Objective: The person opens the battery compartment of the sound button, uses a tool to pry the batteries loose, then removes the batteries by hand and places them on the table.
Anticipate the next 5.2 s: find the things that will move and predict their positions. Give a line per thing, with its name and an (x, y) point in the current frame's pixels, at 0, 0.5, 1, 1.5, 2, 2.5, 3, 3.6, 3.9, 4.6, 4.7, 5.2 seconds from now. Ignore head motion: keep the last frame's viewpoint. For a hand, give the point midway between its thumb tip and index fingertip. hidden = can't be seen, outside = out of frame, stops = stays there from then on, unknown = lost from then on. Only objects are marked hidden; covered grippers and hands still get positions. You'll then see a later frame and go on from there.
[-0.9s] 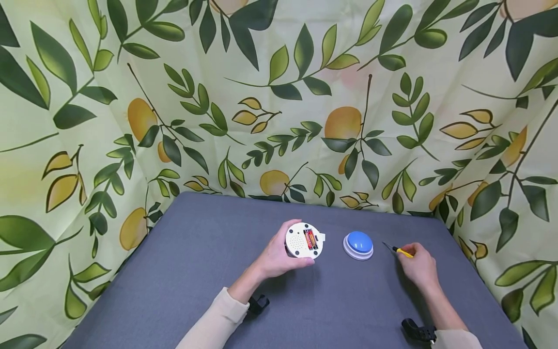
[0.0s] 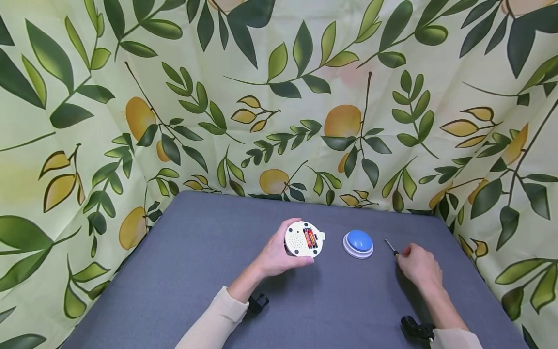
yellow-handled screwdriver: (397, 254) (399, 258) (403, 263) stops
red and black battery: (312, 238) (312, 238) (313, 239) (313, 239) (314, 239) (313, 239) (312, 237) (312, 238) (312, 238) (313, 238) (313, 238) (324, 232)
right hand: (407, 258) (380, 241) (355, 239) (335, 244) (322, 247) (320, 248) (320, 246) (317, 248) (316, 248) (317, 245) (318, 244) (329, 239)

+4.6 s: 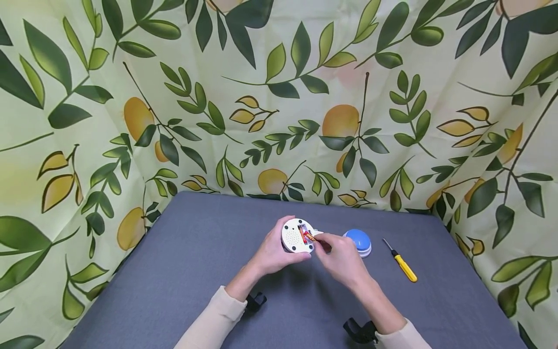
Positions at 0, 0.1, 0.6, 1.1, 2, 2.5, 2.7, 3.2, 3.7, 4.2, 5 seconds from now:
red and black battery: (311, 238) (311, 237) (323, 231) (326, 239) (322, 251) stops
right hand: (316, 244) (317, 244) (328, 238) (330, 245) (327, 255) (328, 242) (326, 235) (316, 232) (307, 235) stops

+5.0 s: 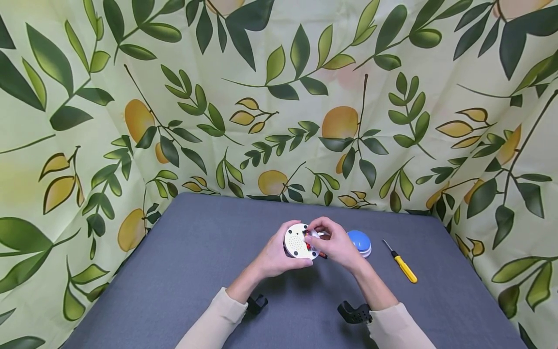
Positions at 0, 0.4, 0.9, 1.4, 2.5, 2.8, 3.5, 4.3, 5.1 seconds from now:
round white sound button with open battery compartment: (302, 241) (302, 241) (299, 240) (298, 239) (292, 234) (293, 235) (296, 236) (296, 237) (294, 233)
red and black battery: (308, 241) (308, 241) (309, 238) (309, 238) (322, 242) (322, 248) (321, 258) stops
left hand: (309, 243) (308, 243) (307, 241) (305, 239) (298, 235) (299, 236) (302, 239) (302, 238) (297, 231)
right hand: (309, 236) (310, 236) (316, 235) (317, 238) (330, 247) (329, 253) (327, 263) (330, 256) (309, 243)

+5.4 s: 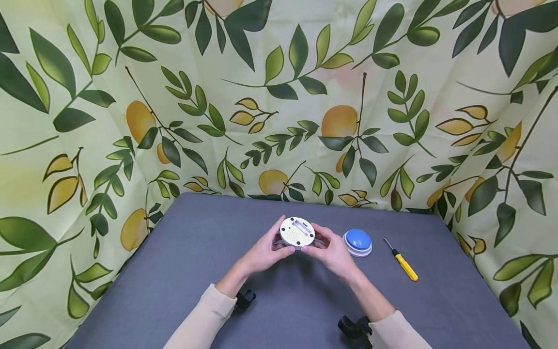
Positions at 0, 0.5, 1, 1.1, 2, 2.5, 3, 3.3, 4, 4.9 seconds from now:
round white sound button with open battery compartment: (296, 233) (285, 232) (275, 236) (272, 237) (266, 239) stops
left hand: (292, 233) (279, 235) (267, 240) (266, 240) (260, 241) (258, 241) (258, 231) (261, 229) (295, 227) (336, 229)
right hand: (309, 238) (298, 235) (289, 238) (287, 239) (277, 241) (285, 240) (300, 236) (310, 237) (345, 239) (374, 242)

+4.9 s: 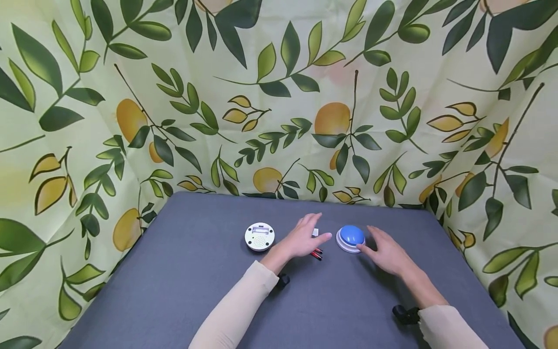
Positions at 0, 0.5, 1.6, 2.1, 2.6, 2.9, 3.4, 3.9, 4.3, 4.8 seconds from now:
blue sound button with white base: (350, 238) (350, 238) (351, 236) (350, 231) (344, 227) (337, 227) (326, 230) (314, 230) (308, 227) (304, 227)
left hand: (329, 226) (344, 230) (349, 236) (348, 231) (341, 228) (335, 228) (322, 231) (308, 230) (304, 230) (300, 228)
right hand: (367, 238) (364, 239) (362, 238) (362, 233) (356, 231) (350, 231) (337, 233) (324, 232) (320, 231) (319, 231)

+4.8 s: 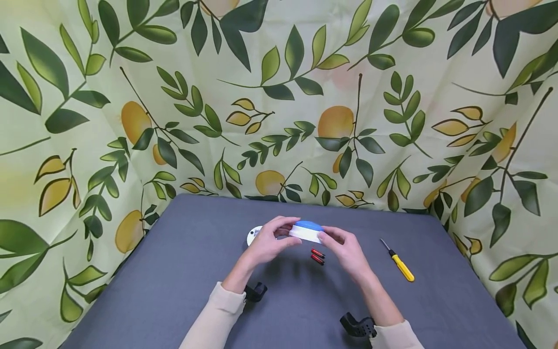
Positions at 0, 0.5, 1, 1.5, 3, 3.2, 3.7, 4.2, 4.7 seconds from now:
blue sound button with white base: (307, 231) (306, 229) (306, 229) (307, 230) (306, 243) (306, 243) (312, 234) (311, 230) (306, 232)

